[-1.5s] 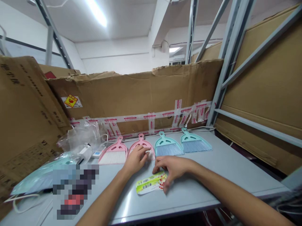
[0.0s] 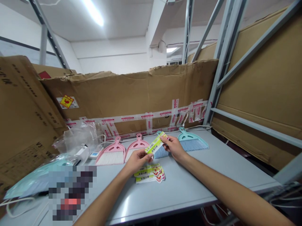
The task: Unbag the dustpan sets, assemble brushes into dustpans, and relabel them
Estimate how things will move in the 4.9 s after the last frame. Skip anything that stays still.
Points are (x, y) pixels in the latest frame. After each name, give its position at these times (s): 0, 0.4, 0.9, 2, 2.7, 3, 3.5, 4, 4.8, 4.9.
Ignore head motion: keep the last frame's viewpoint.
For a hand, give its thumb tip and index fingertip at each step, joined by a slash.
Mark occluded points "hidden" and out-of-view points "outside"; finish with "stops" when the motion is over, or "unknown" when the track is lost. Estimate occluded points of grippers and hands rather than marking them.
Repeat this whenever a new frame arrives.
green and white paper label: (156, 144) (152, 141) (148, 145) (146, 153) (145, 151) (143, 152) stops
left hand: (153, 155)/(152, 158) (144, 144)/(143, 149) (135, 143)/(139, 142) (142, 148)/(142, 151) (136, 148)/(136, 145) (132, 150)/(133, 148) (131, 150)/(130, 146) (136, 147)/(137, 146) (137, 151)/(137, 149) (137, 151)/(137, 149)
right hand: (160, 137)/(162, 142) (159, 138)/(162, 141) (161, 146)/(156, 146) (152, 155)/(153, 151) (153, 151)/(152, 151) (150, 154)/(148, 153) (149, 158)/(147, 154) (151, 156)/(147, 151) (147, 166)/(141, 153) (146, 166)/(138, 152)

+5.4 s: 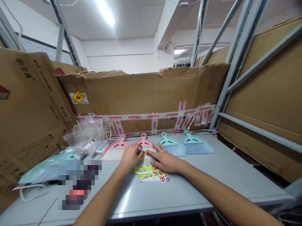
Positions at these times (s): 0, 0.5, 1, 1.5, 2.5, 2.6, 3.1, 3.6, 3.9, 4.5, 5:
green and white paper label: (146, 153) (145, 153) (146, 154) (147, 153) (147, 153) (147, 153) (151, 149) stops
green and white paper label: (143, 169) (143, 169) (143, 169) (143, 169) (143, 169) (143, 169) (148, 169) (153, 147) (156, 143) (153, 147) (171, 154)
left hand: (142, 151)/(142, 149) (141, 152)/(147, 152) (143, 154)/(148, 153) (143, 152)/(147, 148) (141, 147)/(143, 142) (140, 147)/(143, 143) (150, 156)/(151, 159) (151, 149)/(152, 150) (149, 147)/(147, 138) (155, 153)/(156, 154) (167, 153)/(162, 151)
right hand: (151, 164)/(145, 152) (154, 158)/(149, 151) (153, 159)/(146, 151) (156, 157)/(150, 151) (158, 154)/(150, 150) (158, 155)/(151, 148) (157, 174)/(156, 172) (162, 143)/(162, 145) (167, 139)/(167, 140) (164, 156)/(158, 149) (181, 155)/(176, 157)

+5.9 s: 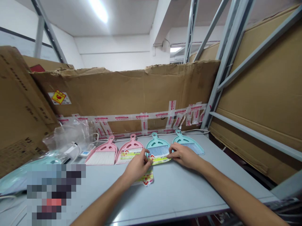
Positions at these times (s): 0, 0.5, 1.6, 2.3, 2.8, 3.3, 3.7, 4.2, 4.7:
green and white paper label: (159, 159) (159, 157) (160, 153) (160, 152) (158, 151) stops
green and white paper label: (146, 178) (146, 178) (146, 178) (146, 178) (146, 178) (138, 180) (139, 169) (154, 160) (163, 153)
left hand: (151, 160)/(150, 155) (152, 163)/(149, 153) (154, 163)/(155, 157) (153, 161)/(154, 155) (149, 163)/(148, 160) (151, 181)/(152, 173) (148, 154)/(147, 156) (149, 149)/(147, 154) (156, 152)/(152, 143)
right hand: (171, 157)/(165, 158) (169, 166)/(163, 153) (171, 159)/(165, 149) (170, 158)/(165, 147) (170, 151)/(167, 141) (171, 148)/(168, 139) (171, 148)/(167, 140) (161, 168)/(155, 152) (173, 150)/(172, 142)

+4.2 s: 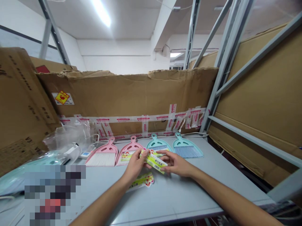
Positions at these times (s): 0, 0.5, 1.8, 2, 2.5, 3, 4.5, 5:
green and white paper label: (154, 161) (167, 156) (196, 161) (196, 160) (195, 161) (194, 160) (194, 160) (193, 157)
left hand: (150, 150)/(148, 156) (157, 154)/(153, 145) (183, 162)/(184, 159) (184, 162)/(184, 159) (183, 160)/(183, 158) (183, 159)/(183, 158) (184, 161)/(182, 158) (182, 161)/(179, 155)
right hand: (162, 170)/(155, 153) (174, 152)/(172, 144) (197, 156)/(205, 157) (196, 155)/(205, 157) (196, 155)/(205, 157) (195, 155)/(204, 157) (198, 152)/(203, 154) (197, 151)/(203, 153)

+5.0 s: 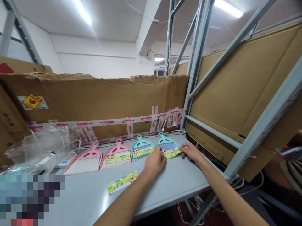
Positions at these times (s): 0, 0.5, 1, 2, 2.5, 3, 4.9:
green and white paper label: (172, 153) (173, 153) (172, 152) (168, 146) (166, 147) stops
green and white paper label: (123, 182) (123, 182) (123, 182) (123, 182) (123, 182) hidden (117, 155)
left hand: (164, 157)/(162, 152) (167, 160)/(166, 152) (167, 159)/(165, 153) (168, 160)/(167, 154) (166, 176)/(165, 162) unknown
right hand: (176, 147)/(181, 148) (178, 145)/(182, 147) (177, 147)/(182, 148) (175, 142)/(176, 143) (174, 144)/(175, 145) (134, 154)/(135, 157) (130, 152)/(125, 153)

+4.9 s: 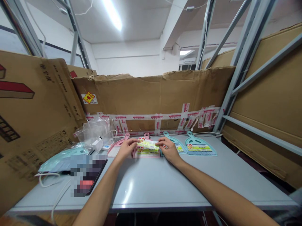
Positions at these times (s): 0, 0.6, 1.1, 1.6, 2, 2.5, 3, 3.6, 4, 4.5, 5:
green and white paper label: (148, 146) (124, 152) (126, 153) (126, 152) (121, 150) stops
left hand: (137, 143)/(139, 142) (118, 147)/(116, 149) (129, 151)/(121, 156) (128, 146)/(122, 153) (142, 145)/(139, 151) (144, 148)/(138, 153) (145, 147)/(138, 153) (147, 148)/(141, 153) (141, 146)/(146, 148) (143, 148)/(149, 142) (139, 144)/(143, 143)
right hand: (160, 145)/(155, 146) (155, 147)/(152, 146) (155, 149)/(152, 148) (154, 150)/(151, 149) (155, 149)/(152, 150) (153, 151)/(160, 154) (154, 148)/(163, 154) (156, 148)/(161, 152) (179, 136)/(174, 138) (207, 126)/(203, 124) (211, 131)/(206, 131)

